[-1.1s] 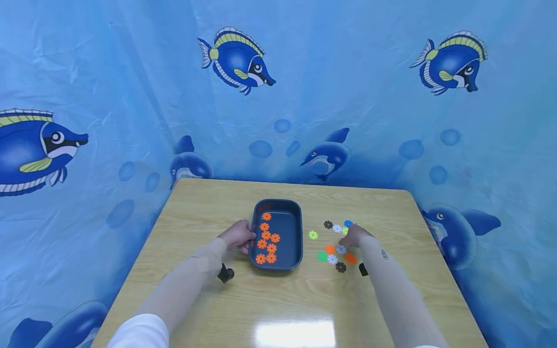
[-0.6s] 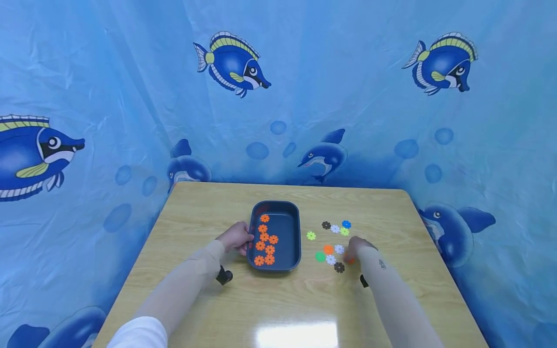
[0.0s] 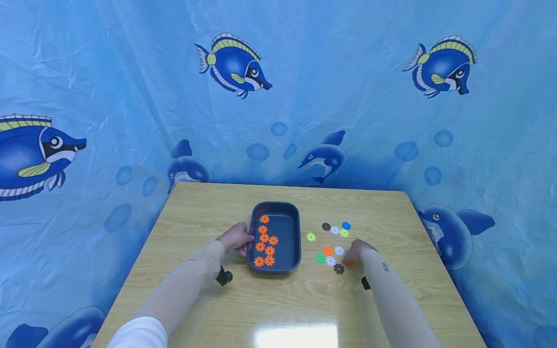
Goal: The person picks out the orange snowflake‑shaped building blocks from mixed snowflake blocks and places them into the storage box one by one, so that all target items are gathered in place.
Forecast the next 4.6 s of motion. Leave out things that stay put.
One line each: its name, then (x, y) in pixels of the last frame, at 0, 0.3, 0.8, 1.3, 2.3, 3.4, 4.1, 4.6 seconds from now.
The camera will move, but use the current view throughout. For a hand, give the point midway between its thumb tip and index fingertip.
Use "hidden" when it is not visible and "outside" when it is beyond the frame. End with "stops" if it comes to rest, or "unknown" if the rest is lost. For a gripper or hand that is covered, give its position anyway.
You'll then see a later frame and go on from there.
orange snowflake block: (350, 262) (350, 263) (350, 262) (343, 246) (272, 226) stops
right hand: (354, 259) (356, 259) (356, 258) (349, 244) (280, 226) (335, 246) (333, 251) (333, 250)

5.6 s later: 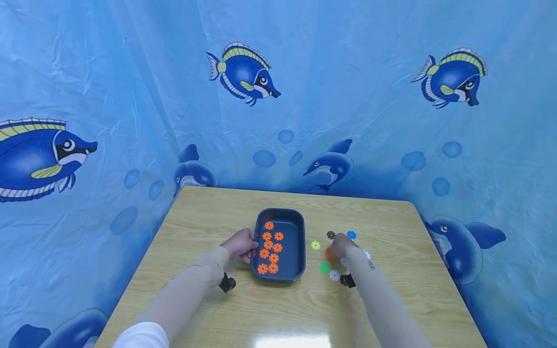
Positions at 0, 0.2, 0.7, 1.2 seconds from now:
orange snowflake block: (330, 254) (327, 234) (285, 220) hidden
right hand: (335, 252) (334, 234) (293, 218) (282, 222)

